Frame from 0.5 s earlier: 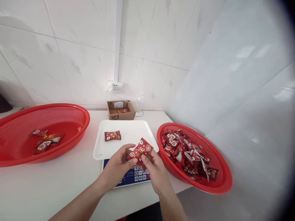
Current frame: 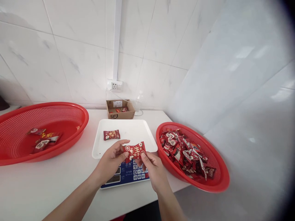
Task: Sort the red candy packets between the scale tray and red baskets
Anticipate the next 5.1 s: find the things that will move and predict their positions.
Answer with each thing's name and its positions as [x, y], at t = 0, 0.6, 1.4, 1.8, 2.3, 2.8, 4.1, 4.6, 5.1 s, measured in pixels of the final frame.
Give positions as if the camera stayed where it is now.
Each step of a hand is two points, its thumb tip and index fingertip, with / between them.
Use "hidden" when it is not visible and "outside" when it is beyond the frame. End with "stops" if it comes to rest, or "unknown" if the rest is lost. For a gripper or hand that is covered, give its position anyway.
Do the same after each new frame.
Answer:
red candy packet with gold lettering: [135, 152] [132, 148] [128, 145] [128, 148] [125, 143] [130, 137] stops
red and white candy packet: hidden hidden hidden hidden hidden hidden [172, 141] [168, 128] [128, 130]
left hand: [129, 151]/[130, 142] [125, 146]/[123, 138] [120, 145]/[121, 138] [119, 148]/[123, 141] [118, 163]/[126, 159] [109, 159]/[114, 159] [131, 185]/[133, 184] [131, 184]/[133, 183] [129, 182]/[133, 184]
right hand: [141, 152]/[136, 159] [140, 149]/[138, 157] [135, 147]/[135, 155] [136, 146]/[137, 152] [128, 146]/[123, 143] [166, 147]/[162, 137] [173, 148]/[167, 143] [171, 128]/[171, 129] [145, 124]/[142, 120]

